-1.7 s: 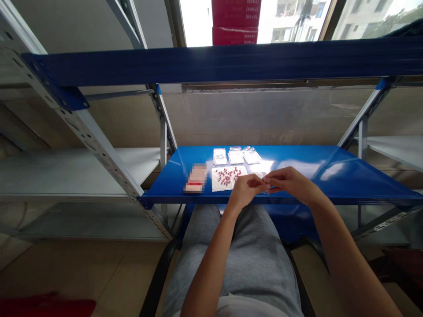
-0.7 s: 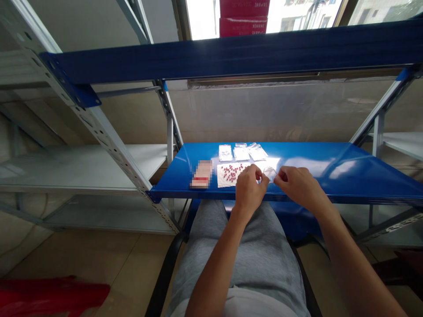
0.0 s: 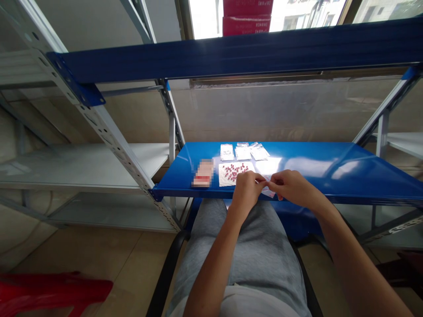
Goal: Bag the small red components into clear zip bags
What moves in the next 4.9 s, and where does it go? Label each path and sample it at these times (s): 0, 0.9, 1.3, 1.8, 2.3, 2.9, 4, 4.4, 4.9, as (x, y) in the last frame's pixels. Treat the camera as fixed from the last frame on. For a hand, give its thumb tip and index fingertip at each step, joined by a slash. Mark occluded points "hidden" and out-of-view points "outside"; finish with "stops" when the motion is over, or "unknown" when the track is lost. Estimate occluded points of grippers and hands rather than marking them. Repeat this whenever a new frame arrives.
clear zip bag: (268, 188) (260, 182) (262, 180) (263, 176) (269, 173) (268, 172) (269, 174) (269, 169) (264, 168)
left hand: (267, 182)/(270, 181) (261, 184)/(261, 176) (258, 181)/(256, 172) (255, 180)/(253, 171) (248, 181)/(248, 180) (242, 177)/(243, 177) (240, 177)/(242, 175) (243, 172)/(247, 161) (259, 180)/(257, 164)
right hand: (270, 184)/(276, 195) (269, 179)/(273, 185) (266, 183)/(263, 181) (267, 179)/(268, 180) (276, 177)/(278, 175) (273, 178)/(276, 176) (272, 179)/(276, 176) (272, 176)/(276, 173) (265, 169)/(269, 166)

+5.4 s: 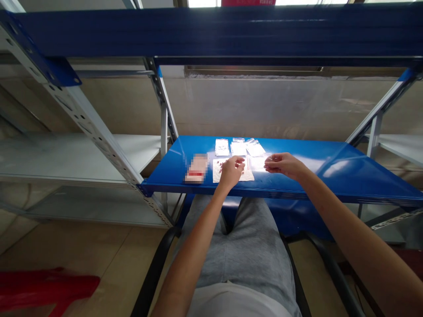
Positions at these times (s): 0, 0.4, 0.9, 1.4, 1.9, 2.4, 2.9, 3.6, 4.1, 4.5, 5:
clear zip bag: (258, 164) (258, 165) (259, 168) (261, 173) (259, 174) (255, 176) (254, 174) (257, 172) (258, 169) (261, 167) (265, 165)
left hand: (244, 165)/(246, 162) (251, 166)/(253, 165) (256, 175)/(256, 167) (257, 180)/(257, 171) (254, 179)/(255, 172) (252, 180)/(254, 173) (248, 176)/(251, 175) (248, 177)/(250, 179) (250, 175)/(251, 178) (244, 167)/(245, 165) (231, 161)/(235, 162)
right hand: (262, 166)/(267, 163) (263, 165)/(264, 166) (266, 167)/(266, 166) (264, 169)/(269, 171) (266, 173)/(265, 169) (256, 175)/(256, 172) (252, 177)/(251, 176) (250, 178)/(251, 177) (251, 176)/(252, 176) (257, 172)/(259, 171) (261, 170)/(264, 171)

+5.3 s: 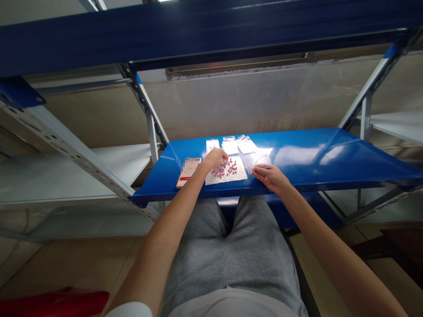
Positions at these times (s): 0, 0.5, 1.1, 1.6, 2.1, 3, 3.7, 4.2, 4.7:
clear zip bag: (256, 161) (250, 159) (236, 169) (237, 171) (246, 162) (263, 152) (246, 146) stops
handful of small red components: hidden (233, 162) (232, 175) (233, 178) (231, 170) (228, 157) hidden hidden hidden
left hand: (223, 161)/(228, 160) (228, 152)/(234, 151) (228, 165)/(234, 160) (229, 166)/(236, 160) unknown
right hand: (252, 168)/(256, 168) (250, 164)/(253, 165) (242, 175)/(239, 175) (244, 175)/(242, 177) (244, 169)/(248, 167) (261, 157)/(263, 152) (249, 147)/(248, 142) (244, 154)/(244, 144) (245, 158)/(245, 146)

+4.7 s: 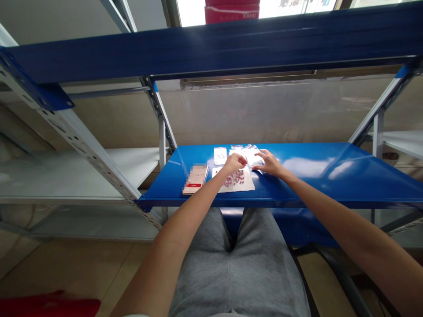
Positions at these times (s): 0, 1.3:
right hand: (252, 168)/(253, 155) (242, 168)/(245, 166)

